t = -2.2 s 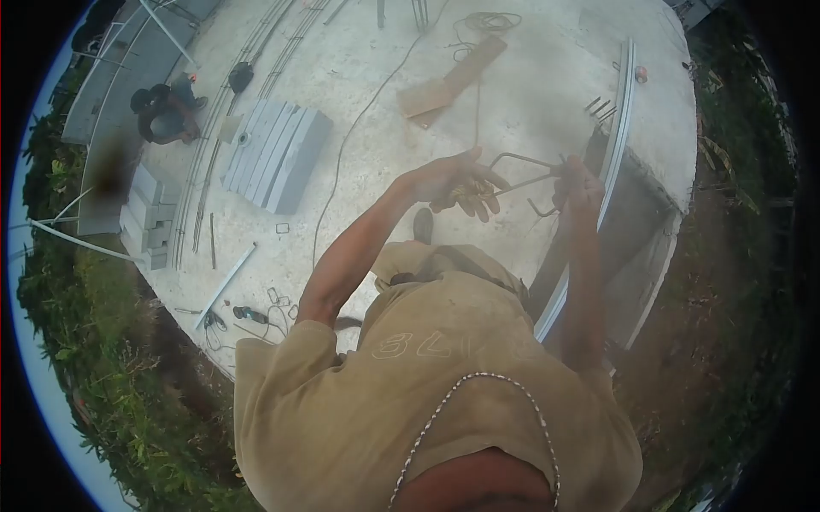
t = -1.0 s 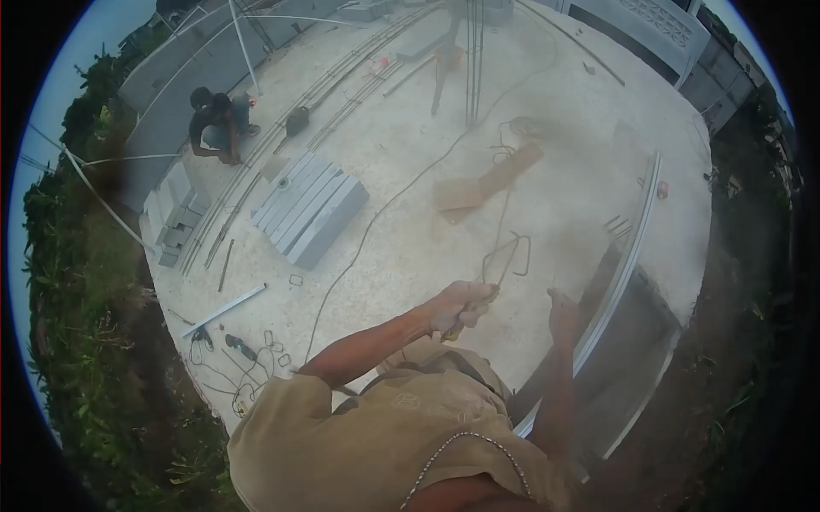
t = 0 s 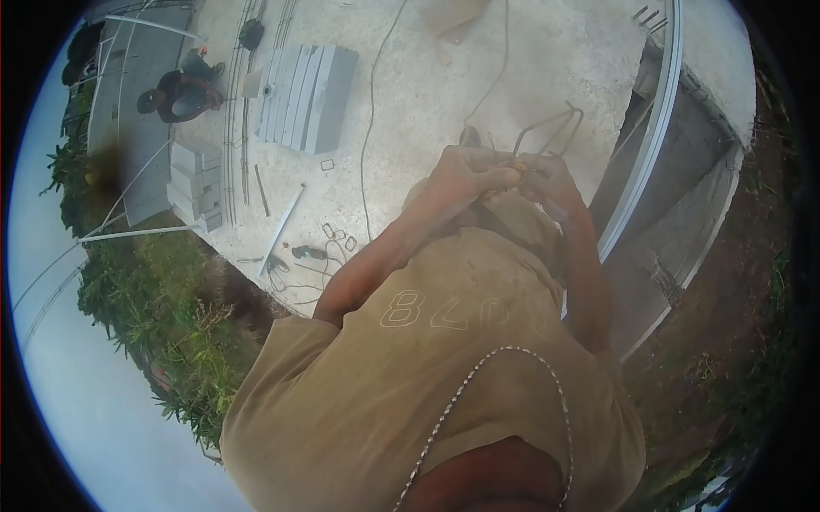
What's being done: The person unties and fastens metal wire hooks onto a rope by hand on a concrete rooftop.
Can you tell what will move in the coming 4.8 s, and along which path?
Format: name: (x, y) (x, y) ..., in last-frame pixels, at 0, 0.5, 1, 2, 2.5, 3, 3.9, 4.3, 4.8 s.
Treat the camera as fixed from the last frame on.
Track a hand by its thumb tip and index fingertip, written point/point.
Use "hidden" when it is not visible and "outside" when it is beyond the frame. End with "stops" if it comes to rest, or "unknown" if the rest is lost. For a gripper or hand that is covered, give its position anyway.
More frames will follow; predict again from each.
bent metal wire hooks: (547, 133) (545, 118) (529, 117) (542, 184) (556, 143) (567, 170) (560, 156) (548, 141) (538, 124)
long tan rope: (495, 84) (461, 75) (489, 81) (486, 106) (494, 94) (502, 97) (514, 85) (520, 84) (531, 87)
left hand: (519, 179)/(515, 164) (514, 155)/(523, 152) (503, 149)/(509, 144) (522, 209)/(520, 197) (519, 175)/(518, 172) (537, 192)/(533, 179) (528, 160)/(529, 155) (516, 157)/(519, 148) (516, 146)/(529, 164)
right hand: (518, 174)/(509, 169) (525, 156)/(517, 151) (526, 184)/(523, 173) (540, 198)/(541, 193) (532, 225)/(540, 227) (531, 202)/(544, 206) (519, 181)/(520, 163) (526, 162)/(510, 166) (514, 179)/(512, 168)

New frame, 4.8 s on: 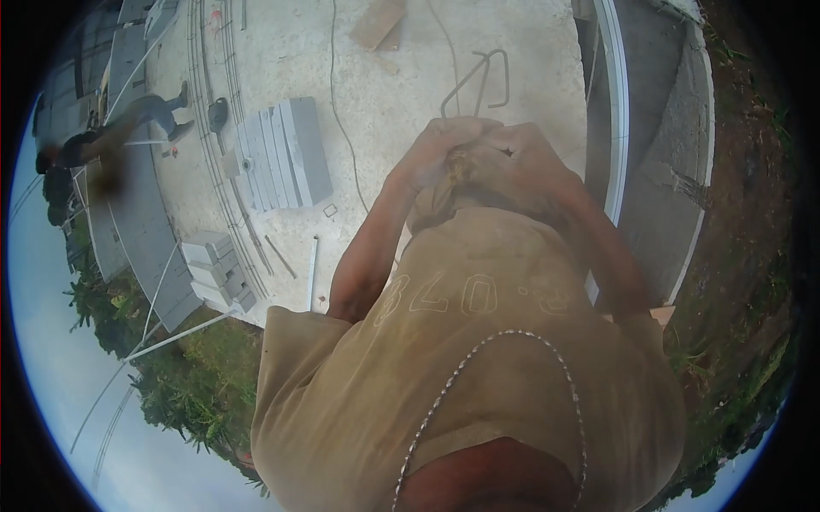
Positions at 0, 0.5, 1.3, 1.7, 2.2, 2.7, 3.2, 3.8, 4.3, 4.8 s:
bent metal wire hooks: (478, 87) (462, 57) (447, 52) (460, 54) (490, 69) (482, 57) (501, 58) (502, 47) (489, 32) (488, 15)
long tan rope: (454, 56) (438, 15) (436, 2) (440, 6) (460, 32) (456, 19) (459, 21) (466, 20) outside outside
left hand: (467, 118)/(490, 130) (443, 75)/(472, 121) (457, 76)/(461, 117) (468, 77)/(469, 119) (476, 94)/(477, 138) (470, 86)/(483, 124) (476, 68)/(493, 122) (504, 92)/(488, 105) (476, 42)/(484, 87) (478, 29)/(483, 70)
right hand: (480, 150)/(475, 141) (483, 142)/(479, 135) (493, 136)/(487, 129) (501, 157)/(485, 133) (492, 166)/(499, 158) (489, 144)/(492, 159) (518, 148)/(509, 133) (492, 118)/(491, 138) (498, 169)/(513, 153) (532, 138)/(526, 116)

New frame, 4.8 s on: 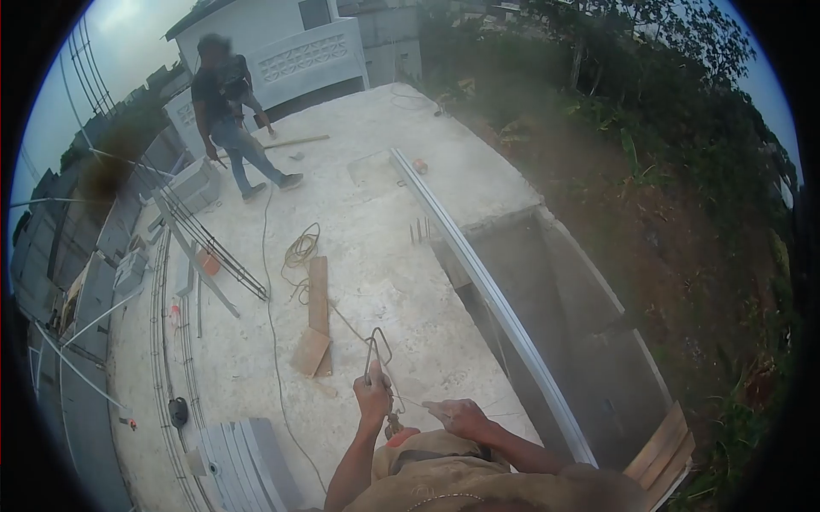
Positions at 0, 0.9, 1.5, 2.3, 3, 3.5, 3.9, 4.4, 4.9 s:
bent metal wire hooks: (378, 351) (464, 409) (448, 398) (437, 404) (418, 404) (404, 396) (401, 391) (385, 387) (447, 417)
long tan rope: (355, 332) (378, 348) (375, 369) (347, 380) (332, 375) (333, 381) (336, 386) (339, 390) (368, 403)
left hand: (374, 363)/(387, 387) (446, 428)/(441, 427) (437, 418)/(422, 419) (422, 431)/(426, 428) (404, 425)/(397, 420) (401, 414)/(395, 423) (401, 408)/(396, 424) (382, 408)/(396, 415) (428, 433)/(426, 432)
right hand: (434, 415)/(425, 404) (473, 415)/(470, 413) (459, 404)/(459, 396) (427, 421)/(427, 423) (419, 426)/(435, 427) (412, 428)/(433, 427) (414, 426)/(436, 427) (422, 417)/(437, 418) (418, 403)/(417, 401)

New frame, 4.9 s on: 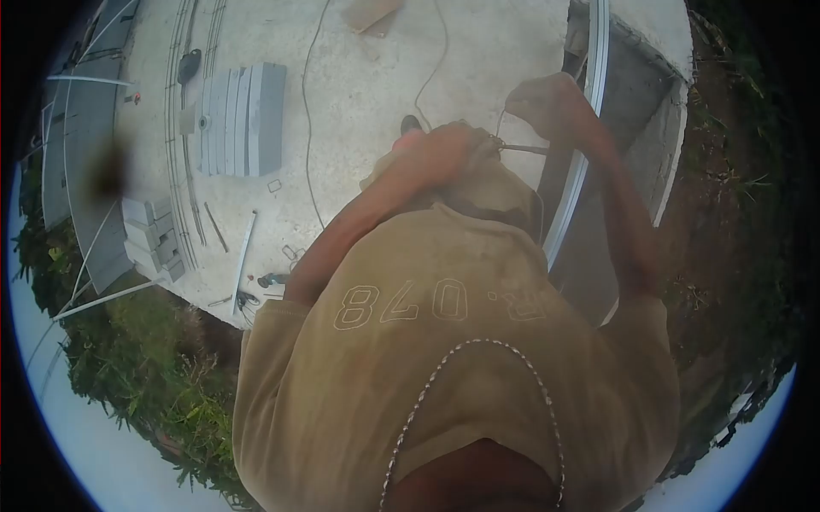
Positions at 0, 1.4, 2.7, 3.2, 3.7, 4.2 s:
bent metal wire hooks: (523, 148) (514, 118) (386, 53) (419, 53) (487, 17) (484, 88)
long tan rope: (439, 64) (447, 16) (409, 12) outside outside (418, 25)
left hand: (489, 149)/(483, 146) (469, 129)/(465, 115) (391, 68)/(394, 86) (429, 92)/(434, 97) (447, 65)/(446, 54) (480, 107)/(483, 96)
right hand: (513, 104)/(512, 101) (470, 156)/(466, 149) (407, 120)/(422, 134) (459, 95)/(467, 114) (493, 87)/(497, 91) (502, 74)/(503, 73)

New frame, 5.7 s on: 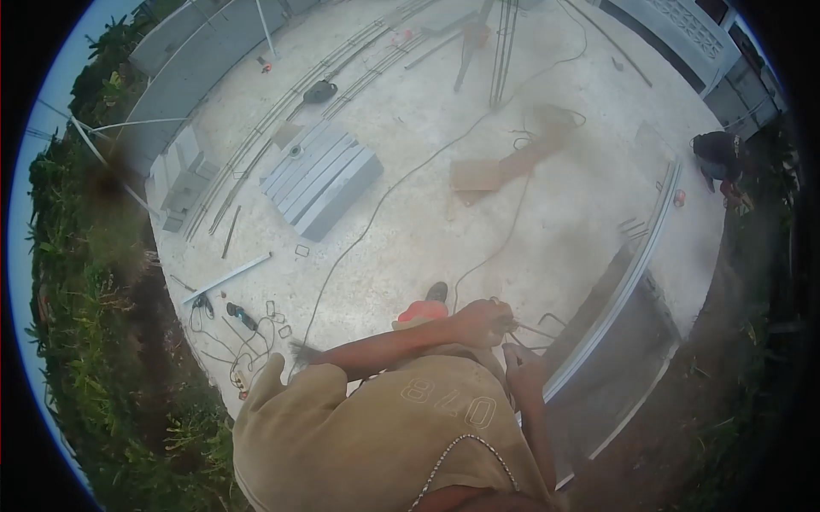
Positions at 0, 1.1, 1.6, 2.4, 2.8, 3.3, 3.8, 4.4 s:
bent metal wire hooks: (538, 333) (482, 246) (473, 261) (562, 263) (577, 308) (587, 314) (574, 343) (538, 391)
long tan rope: (505, 242) (506, 217) (508, 218) (521, 239) (521, 255) (526, 251) (529, 257) (524, 270)
left hand: (499, 336)/(512, 319) (484, 262)/(472, 275) (473, 277)/(462, 287) (520, 304)/(523, 289) (541, 311)/(549, 295) (544, 316)/(550, 305) (542, 333)/(546, 328) (502, 375)/(518, 363)
right hand: (509, 350)/(508, 346) (477, 312)/(480, 321) (468, 323)/(473, 339) (551, 326)/(550, 324) (544, 355)/(545, 352) (551, 363)/(551, 360) (551, 375)/(552, 375) (540, 348)/(540, 347)

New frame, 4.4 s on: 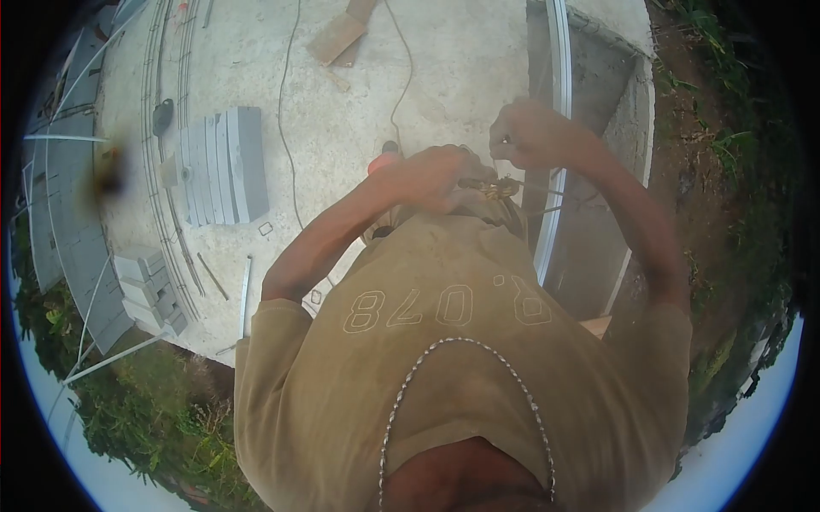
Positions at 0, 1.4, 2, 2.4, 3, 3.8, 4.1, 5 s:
bent metal wire hooks: (536, 193) (417, 69) (397, 26) (404, 34) (389, 51) (360, 77) (363, 104) (435, 57)
long tan rope: (409, 79) (357, 56) outside (433, 23) (452, 21) (452, 46) (451, 70) (483, 50)
left hand: (480, 204)/(489, 177) (444, 119)/(426, 126) (431, 68)/(440, 84) (422, 63)/(432, 84) (403, 78)/(418, 91) (360, 77)/(381, 76) (362, 97)/(389, 97) (424, 79)/(445, 88)
right hand: (500, 145)/(500, 142) (460, 146)/(459, 137) (468, 94)/(449, 89) (461, 83)/(443, 81) (429, 84)/(421, 110) (412, 81)/(398, 98) (395, 112)/(390, 117) (466, 80)/(447, 94)

